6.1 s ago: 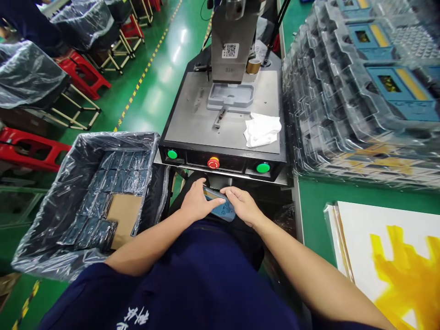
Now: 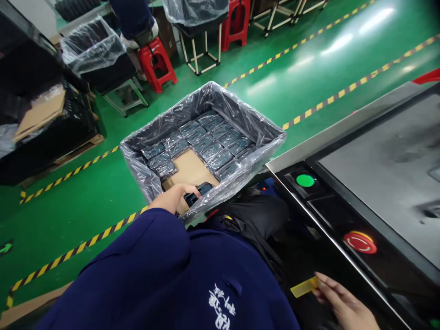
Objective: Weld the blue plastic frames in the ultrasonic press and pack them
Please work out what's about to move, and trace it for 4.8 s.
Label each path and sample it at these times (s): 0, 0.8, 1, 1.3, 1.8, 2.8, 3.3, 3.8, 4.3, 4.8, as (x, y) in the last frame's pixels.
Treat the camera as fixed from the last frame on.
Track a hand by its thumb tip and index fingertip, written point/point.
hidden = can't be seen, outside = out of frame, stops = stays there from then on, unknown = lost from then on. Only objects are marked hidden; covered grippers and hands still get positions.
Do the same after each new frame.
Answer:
stack of blue plastic frames: (199, 193) (232, 154) (338, 156) (422, 168) (403, 163) (399, 163) stops
blue plastic frame: hidden hidden hidden hidden hidden (431, 263) (345, 272) (339, 261) (358, 293) (350, 289)
yellow translucent strip: (304, 287) (308, 285) (312, 289) (319, 293) (327, 297) (326, 290) outside (379, 311) (364, 286) (354, 283)
left hand: (200, 198)/(202, 193) (231, 156)/(234, 154) (343, 157)/(334, 160) outside/(420, 175) outside/(395, 148) outside (354, 269)/(347, 252) (339, 257)/(319, 234) (363, 296)/(340, 260) (351, 292)/(333, 254)
right hand: (317, 280)/(315, 273) (329, 280)/(318, 269) (331, 285)/(317, 272) (341, 292)/(324, 273) (349, 295)/(330, 276) (354, 293)/(338, 270) (325, 310)/(327, 320) (420, 322)/(403, 309) (404, 315)/(388, 307) (393, 308)/(376, 300)

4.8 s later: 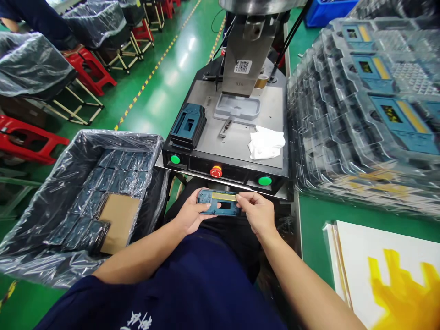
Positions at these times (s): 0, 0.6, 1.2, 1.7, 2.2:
blue plastic frame: (219, 203) (216, 208) (215, 207) (224, 215) (225, 217)
left hand: (214, 205)/(208, 191) (215, 201)/(207, 196) (212, 201)/(204, 197) (219, 216)/(221, 211) (223, 216)/(223, 211)
right hand: (235, 194)/(238, 195) (233, 198)/(233, 199) (232, 201)/(229, 196) (232, 201)/(229, 196) (234, 200)/(230, 192)

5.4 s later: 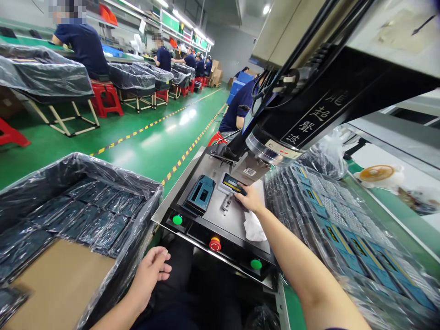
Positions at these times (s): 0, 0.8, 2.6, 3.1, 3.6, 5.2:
stack of blue plastic frames: (201, 195) (201, 195) (201, 198) (186, 300) (175, 329) hidden
left hand: (169, 248)/(167, 250) (182, 244)/(179, 226) (197, 208)/(188, 189) (171, 303)/(182, 283) (166, 295)/(171, 272) unknown
right hand: (236, 193)/(235, 186) (242, 255)/(242, 266) (202, 207)/(202, 205) (194, 285)/(187, 259) unknown

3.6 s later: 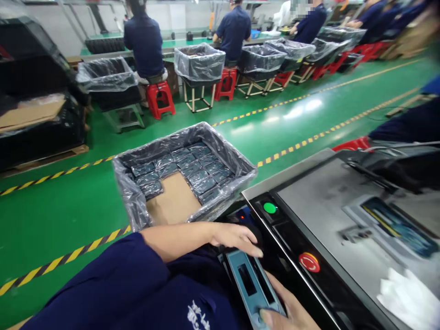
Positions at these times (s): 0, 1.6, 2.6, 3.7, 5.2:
stack of blue plastic frames: (252, 287) hidden (320, 196) stops
blue plastic frame: (399, 226) (399, 226) (397, 234) (278, 294) hidden

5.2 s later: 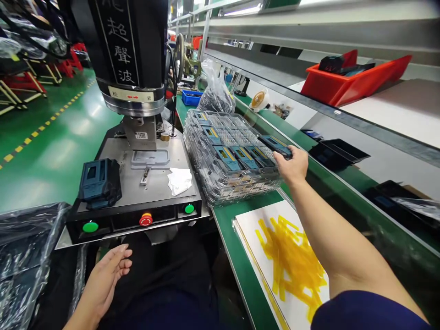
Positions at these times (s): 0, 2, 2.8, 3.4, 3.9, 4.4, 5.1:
blue plastic frame: (275, 146) (273, 157) (273, 157) hidden hidden hidden hidden
blue plastic frame: hidden (124, 234) (152, 265) (150, 263) (141, 252) (154, 192) (154, 155)
yellow translucent strip: hidden (261, 225) (193, 231) (139, 253) (131, 253) (149, 198) (151, 157)
left hand: (129, 250)/(128, 245) (112, 240)/(130, 223) (138, 246)/(161, 245) (132, 245)/(157, 241) (123, 243)/(149, 234) (115, 248)/(139, 235) (84, 267)/(112, 250)
right hand: (273, 153)/(285, 146) (264, 232)/(262, 223) (197, 219)/(198, 217) (148, 273)/(137, 278) (144, 277)/(145, 242) (163, 210)/(160, 184) (162, 161)/(162, 157)

